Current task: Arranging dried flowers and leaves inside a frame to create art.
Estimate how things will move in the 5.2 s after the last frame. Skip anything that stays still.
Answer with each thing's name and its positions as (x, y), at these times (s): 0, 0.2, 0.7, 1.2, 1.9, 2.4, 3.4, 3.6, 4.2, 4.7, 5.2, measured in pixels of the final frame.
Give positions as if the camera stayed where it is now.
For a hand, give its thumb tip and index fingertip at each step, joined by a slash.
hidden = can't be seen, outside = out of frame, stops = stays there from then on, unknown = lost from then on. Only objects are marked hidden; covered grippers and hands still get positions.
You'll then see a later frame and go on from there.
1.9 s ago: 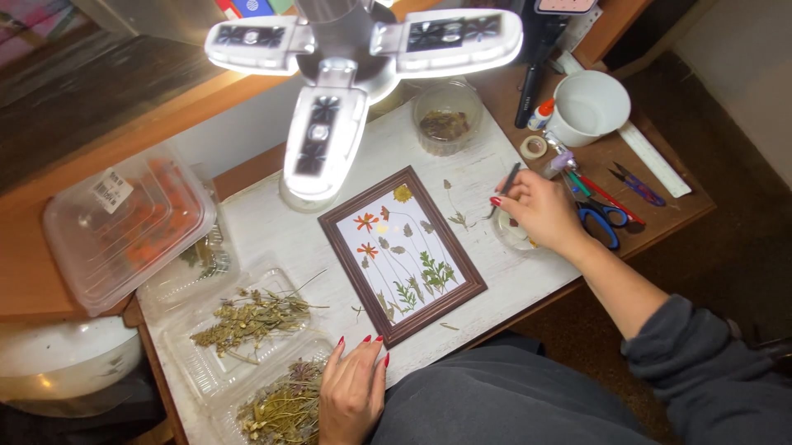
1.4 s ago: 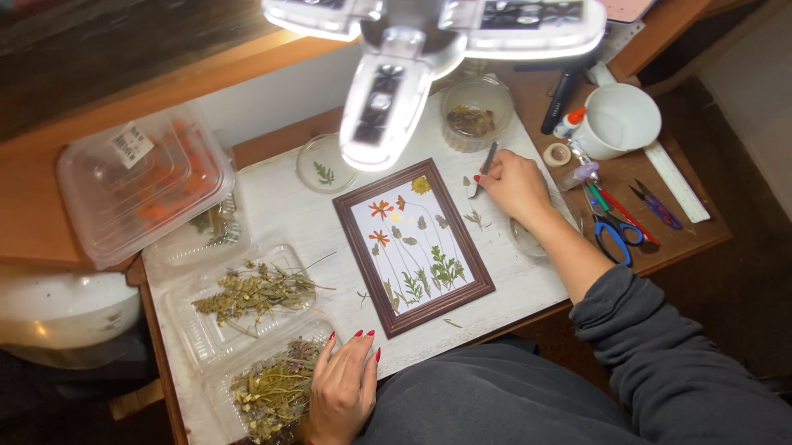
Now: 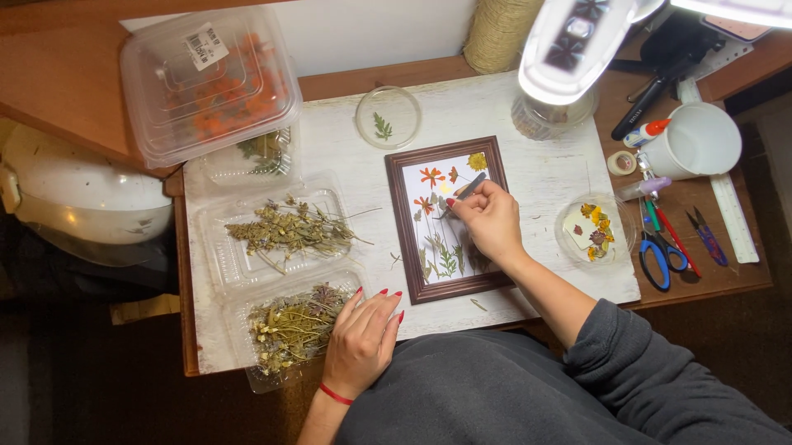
metal tweezers: (464, 194) (452, 196) (496, 186) (516, 177) (485, 171) (443, 167) (440, 166) (441, 167) (446, 168) (462, 218) (460, 222)
long dried stem with grey bud: hidden hidden hidden (483, 216) (460, 204) (425, 210) (421, 210) (421, 209) (422, 211) (429, 245) (421, 247)
short dried stem with grey bud: (434, 231) (423, 238) (417, 243) stops
left hand: (397, 317)/(398, 295) (396, 317)/(397, 296) (398, 318)/(399, 295) (400, 318)/(401, 297) (400, 319)/(401, 297) (395, 323)/(396, 299) (395, 320)/(397, 302) (395, 319)/(396, 303) (391, 312)/(393, 299) (424, 283)/(422, 266) (419, 273)/(423, 259)
right hand: (454, 203)/(466, 207) (442, 207)/(453, 207) (484, 196)/(493, 196) (504, 188)/(513, 188) (476, 183)/(484, 182) (436, 178)/(443, 177) (435, 178)/(439, 175) (435, 178)/(440, 176) (436, 180)/(444, 180) (450, 228)/(455, 221) (447, 230)/(452, 223)

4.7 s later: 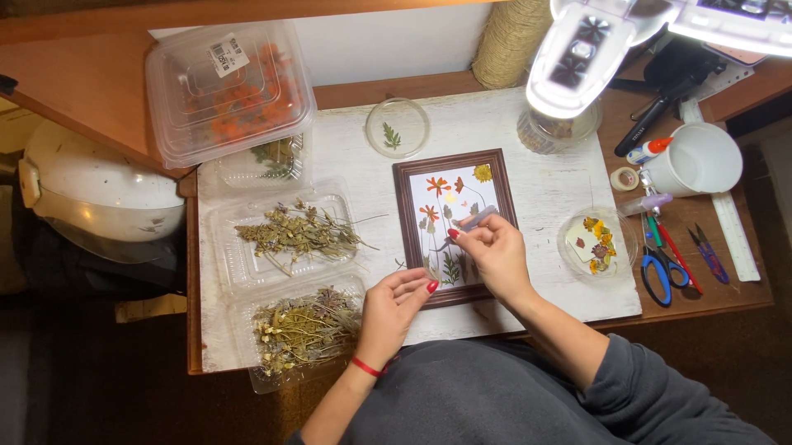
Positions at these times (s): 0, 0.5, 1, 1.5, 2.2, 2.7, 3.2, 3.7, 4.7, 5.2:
metal tweezers: (468, 225) (466, 229) (476, 236) (464, 292) (467, 308) (434, 272) (314, 242) (396, 235) (390, 307) (314, 245)
long dried stem with grey bud: (434, 251) (426, 252) (404, 260) (396, 284) (395, 280) (313, 277) (235, 310) (279, 293) (333, 276) (236, 284)
left hand: (429, 287)/(427, 271) (425, 277)/(428, 265) (405, 273)/(413, 268) (401, 315)/(410, 305) (400, 303)/(408, 297) (313, 282)/(319, 277) (244, 326)/(248, 317) (277, 304)/(284, 294) (326, 276)/(336, 270) (240, 290)/(246, 281)
right hand: (456, 234)/(460, 228) (453, 236)/(457, 229) (471, 246)/(467, 242) (427, 323)/(419, 312) (440, 325)/(439, 322) (411, 284)/(413, 287) (306, 254)/(315, 243) (371, 257)/(375, 254) (363, 294)/(363, 293) (305, 257)/(314, 247)

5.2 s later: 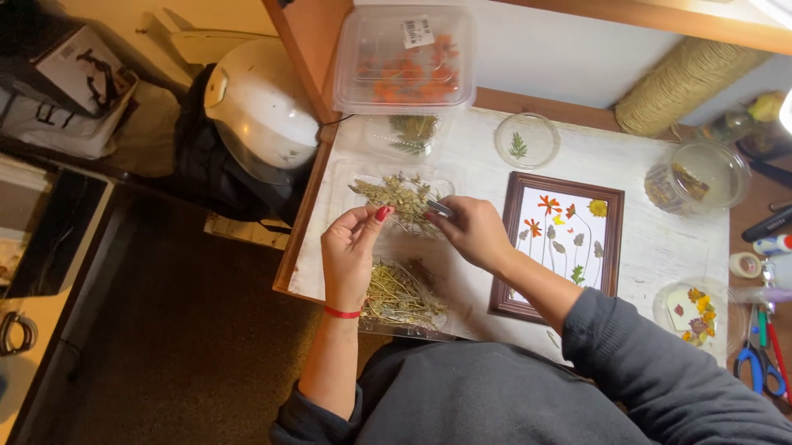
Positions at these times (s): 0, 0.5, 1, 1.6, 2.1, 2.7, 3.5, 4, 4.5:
metal tweezers: (439, 210) (437, 205) (468, 224) (471, 226) (470, 218) (437, 207) (434, 219) (516, 261) (561, 273)
long dried stem with grey bud: (377, 210) (356, 206) (413, 213) (420, 219) (418, 211) (379, 210) (404, 219) (480, 249) (523, 287)
left hand: (382, 215)/(386, 211) (364, 215)/(371, 210) (411, 215)/(419, 212) (415, 223)/(421, 222) (414, 217)/(419, 212) (381, 214)/(385, 210) (400, 217)/(405, 217) (477, 252)/(478, 256) (524, 296)/(521, 298)
right hand: (429, 216)/(437, 213) (421, 213)/(426, 215) (444, 233)/(435, 233) (445, 232)/(439, 231) (449, 219)/(442, 222) (427, 211)/(433, 216) (417, 236)/(416, 235) (494, 276)/(492, 273) (540, 284)/(543, 287)

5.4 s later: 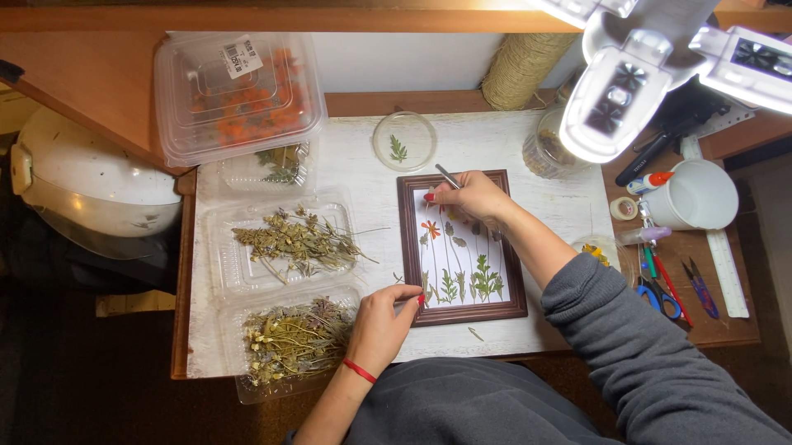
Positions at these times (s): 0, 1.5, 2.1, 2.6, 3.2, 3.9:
metal tweezers: (449, 179) (468, 243) (472, 242) (472, 244) (476, 242) (466, 205)
long dried stem with grey bud: (427, 253) (427, 237) (425, 232) stops
left hand: (417, 298)/(419, 289) (425, 246)/(428, 244) (423, 247)/(423, 240) (415, 250)/(418, 243) (422, 269)/(422, 260) (417, 288)/(420, 269)
right hand: (431, 198)/(440, 202) (451, 256)/(453, 256) (456, 252)/(458, 255) (460, 254)/(460, 257) (462, 251)/(463, 258) (465, 198)/(455, 207)

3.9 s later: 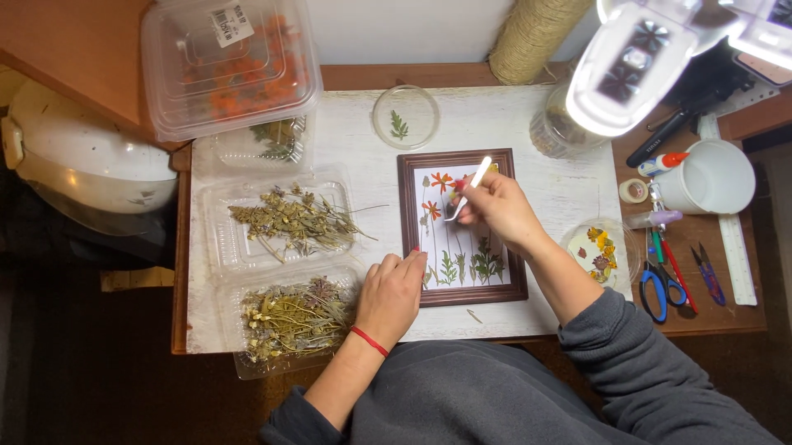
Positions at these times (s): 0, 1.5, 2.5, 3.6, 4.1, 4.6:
metal tweezers: (470, 188) (438, 205) (442, 209) (453, 203) (450, 188) (444, 182)
left hand: (418, 275)/(422, 256) (420, 292)/(418, 284) (422, 294)/(420, 281) (426, 275)/(423, 283) (426, 274)/(424, 288) (423, 277)/(422, 290)
right hand: (470, 181)/(459, 191) (426, 221)/(432, 207) (428, 225)/(434, 212) (440, 214)/(442, 206) (438, 196)/(444, 188) (433, 194)/(436, 183)

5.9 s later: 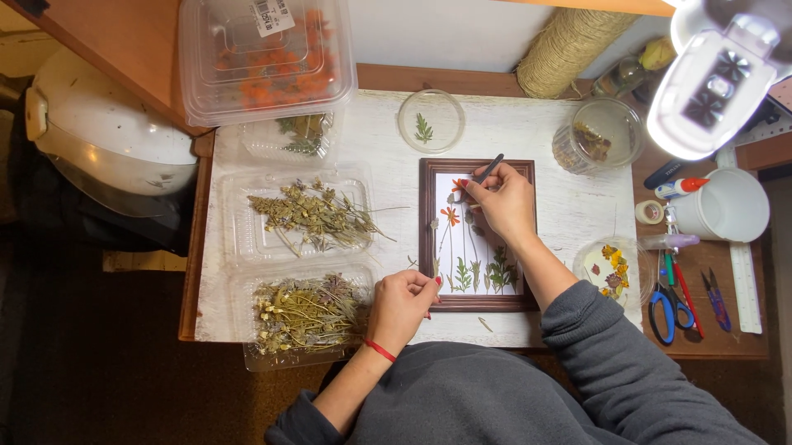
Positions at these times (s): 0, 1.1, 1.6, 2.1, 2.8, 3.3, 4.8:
metal tweezers: (483, 176) (495, 183) (497, 185) (511, 219) (518, 212) (480, 184) (489, 190)
long dried stem with grey bud: (444, 227) (468, 234) (465, 242) (472, 244) (471, 240) (453, 218) (448, 217)
short dried stem with grey bud: (436, 251) (448, 247) (456, 254) (453, 253) (460, 249) (432, 246) (435, 243)
left hand: (438, 279)/(437, 291) (447, 265)/(455, 268) (451, 278)/(460, 276) (444, 277)/(446, 273) (449, 275)/(452, 269) (434, 284)/(435, 280) (436, 280)/(437, 277)
right hand: (468, 185)/(476, 177) (488, 188)/(487, 178) (500, 188)/(495, 178) (498, 225)/(496, 216) (500, 215)/(503, 210) (467, 193)/(470, 188) (481, 195)/(485, 189)

